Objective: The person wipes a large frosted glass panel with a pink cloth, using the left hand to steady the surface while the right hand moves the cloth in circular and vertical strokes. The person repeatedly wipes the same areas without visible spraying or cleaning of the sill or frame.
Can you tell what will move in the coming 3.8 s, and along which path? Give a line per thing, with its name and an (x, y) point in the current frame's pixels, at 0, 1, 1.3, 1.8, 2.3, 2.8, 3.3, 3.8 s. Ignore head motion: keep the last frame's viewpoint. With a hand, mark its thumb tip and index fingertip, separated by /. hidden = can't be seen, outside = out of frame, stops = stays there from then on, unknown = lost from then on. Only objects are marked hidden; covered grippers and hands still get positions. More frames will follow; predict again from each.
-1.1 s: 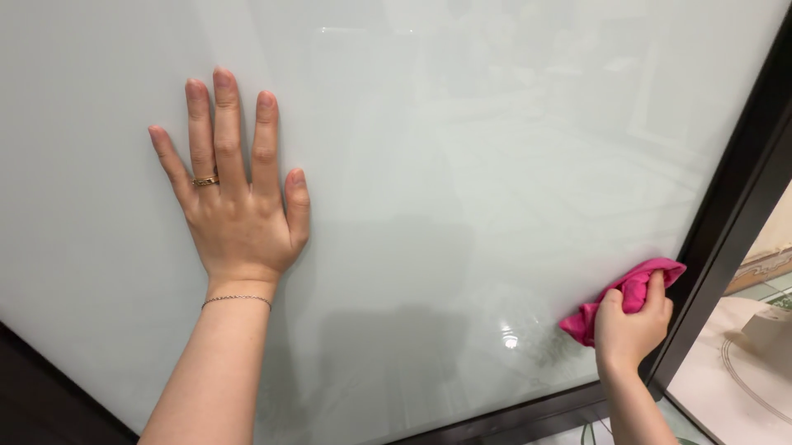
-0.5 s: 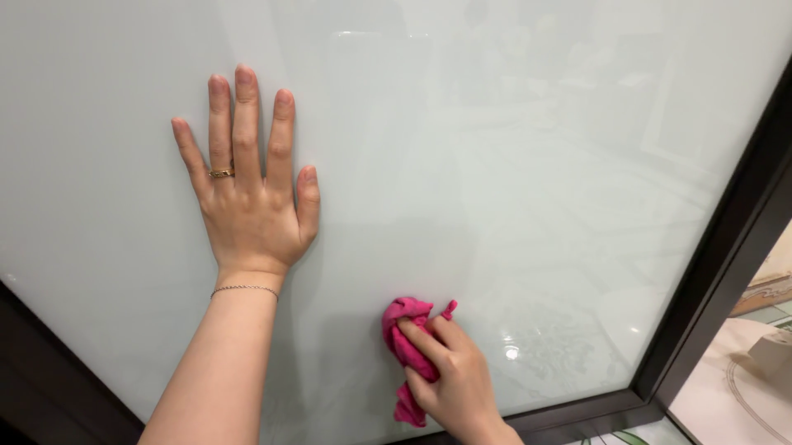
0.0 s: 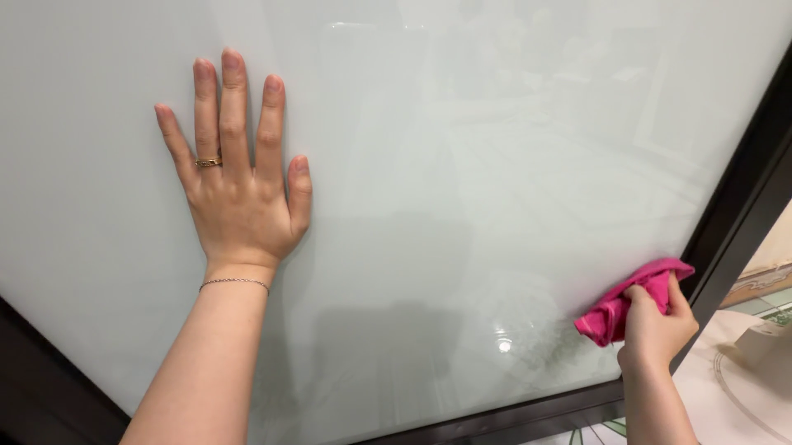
pink cloth: (631, 298) (455, 302) (590, 260) (593, 273) stops
right hand: (637, 290)/(660, 271) (457, 321)/(445, 279) (589, 265)/(619, 235) (590, 279)/(623, 244) stops

